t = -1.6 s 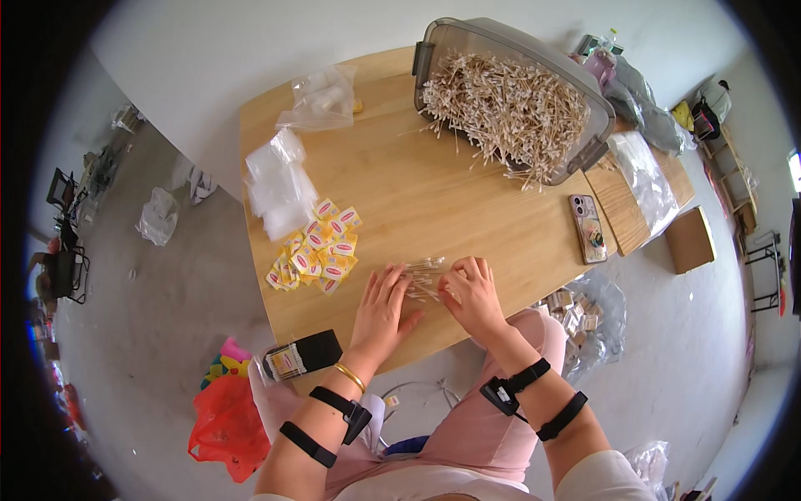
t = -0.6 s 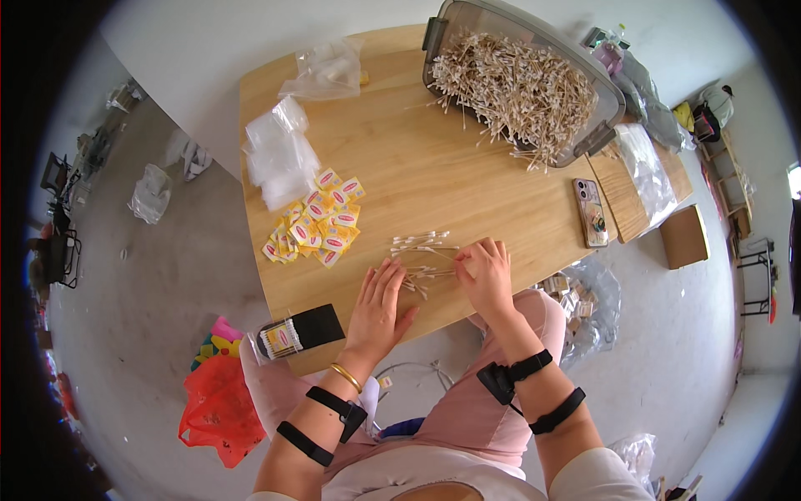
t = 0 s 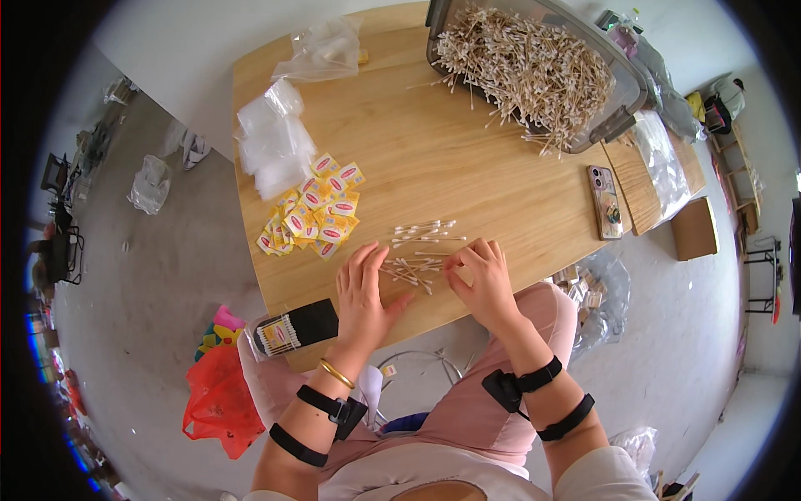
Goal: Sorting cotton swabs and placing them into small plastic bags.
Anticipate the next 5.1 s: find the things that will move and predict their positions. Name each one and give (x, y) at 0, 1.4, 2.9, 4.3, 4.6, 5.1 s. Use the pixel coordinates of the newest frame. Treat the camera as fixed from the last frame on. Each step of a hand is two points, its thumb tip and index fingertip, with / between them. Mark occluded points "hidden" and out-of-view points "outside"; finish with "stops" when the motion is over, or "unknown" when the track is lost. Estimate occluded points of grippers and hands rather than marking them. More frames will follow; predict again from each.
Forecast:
left hand: (404, 295)/(386, 247) (420, 268)/(413, 225) (426, 297)/(410, 244) (391, 198)/(390, 177) (393, 232)/(397, 233) unknown
right hand: (449, 275)/(452, 267) (417, 237)/(407, 215) (457, 233)/(455, 216) (451, 234)/(450, 219) stops

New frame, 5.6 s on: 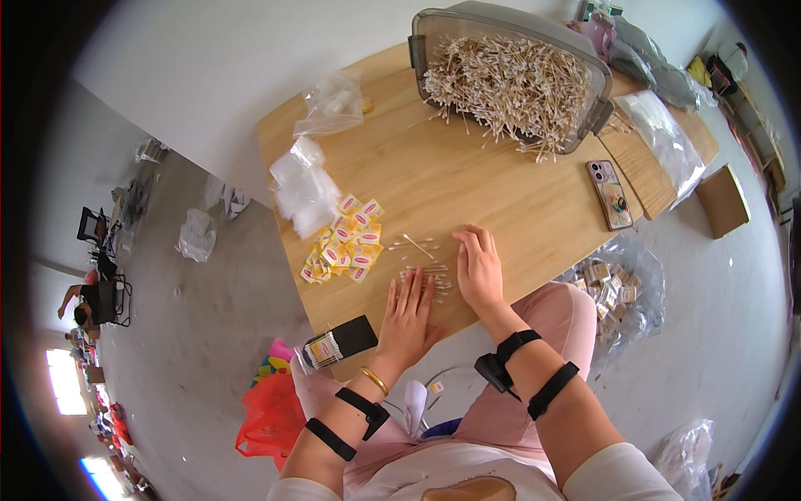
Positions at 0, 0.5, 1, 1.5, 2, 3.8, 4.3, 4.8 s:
left hand: (445, 326)/(428, 278) (437, 310)/(410, 259) (436, 299)/(412, 260) (435, 302)/(417, 265) (449, 314)/(418, 271) (449, 319)/(421, 276) (451, 330)/(420, 285) (437, 296)/(396, 254)
right hand: (461, 250)/(458, 237) (425, 247)/(424, 243) (446, 254)/(438, 248) (456, 260)/(454, 236) (465, 256)/(468, 233) (460, 255)/(465, 235) (461, 255)/(465, 234) (423, 278)/(424, 247)

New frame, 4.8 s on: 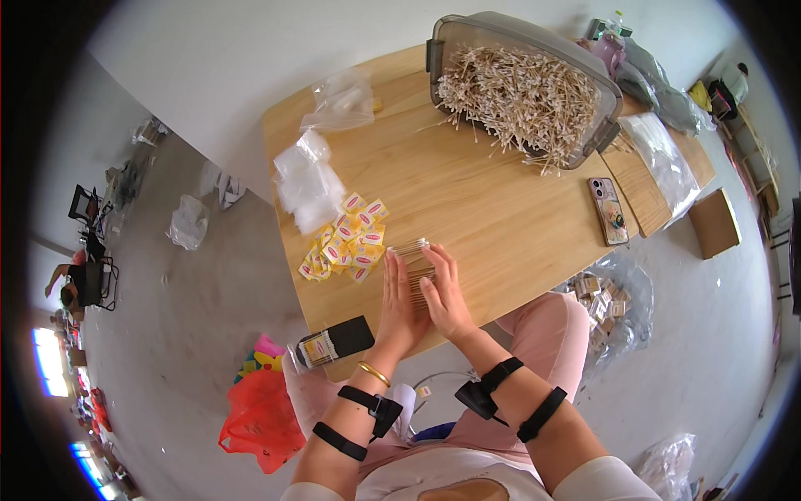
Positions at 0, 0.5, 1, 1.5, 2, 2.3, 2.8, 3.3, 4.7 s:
left hand: (434, 299)/(397, 255) (408, 276)/(372, 238) (410, 258)/(384, 229) (415, 269)/(409, 234) (385, 303)/(373, 269) (386, 310)/(382, 295) (394, 308)/(388, 296) (423, 322)/(415, 294) (427, 319)/(415, 285)
right hand: (424, 281)/(426, 250) (428, 253)/(428, 224) (416, 252)/(414, 223) (469, 254)/(464, 231) (452, 306)/(445, 282) (435, 321)/(430, 299) (427, 306)/(420, 276) (429, 303)/(422, 277) (442, 282)/(429, 270)

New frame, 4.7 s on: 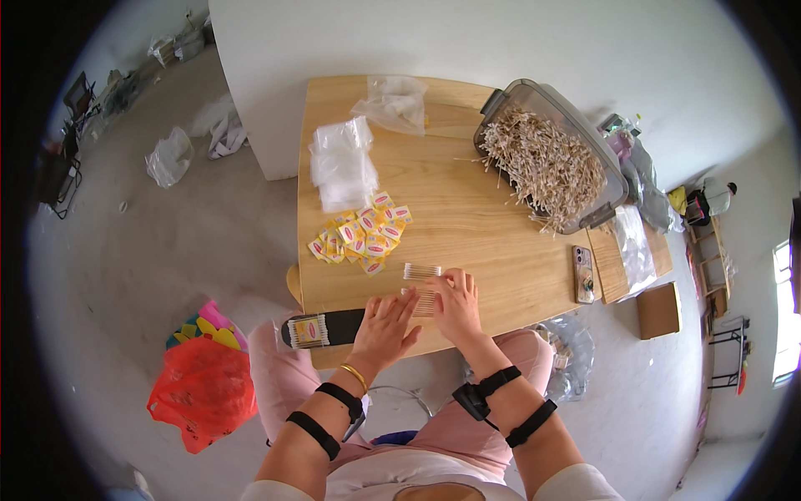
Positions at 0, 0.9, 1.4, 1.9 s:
left hand: (417, 328)/(416, 294) (424, 329)/(401, 286) (417, 332)/(407, 296) (419, 311)/(411, 285)
right hand: (438, 298)/(431, 284) (408, 327)/(430, 288) stops

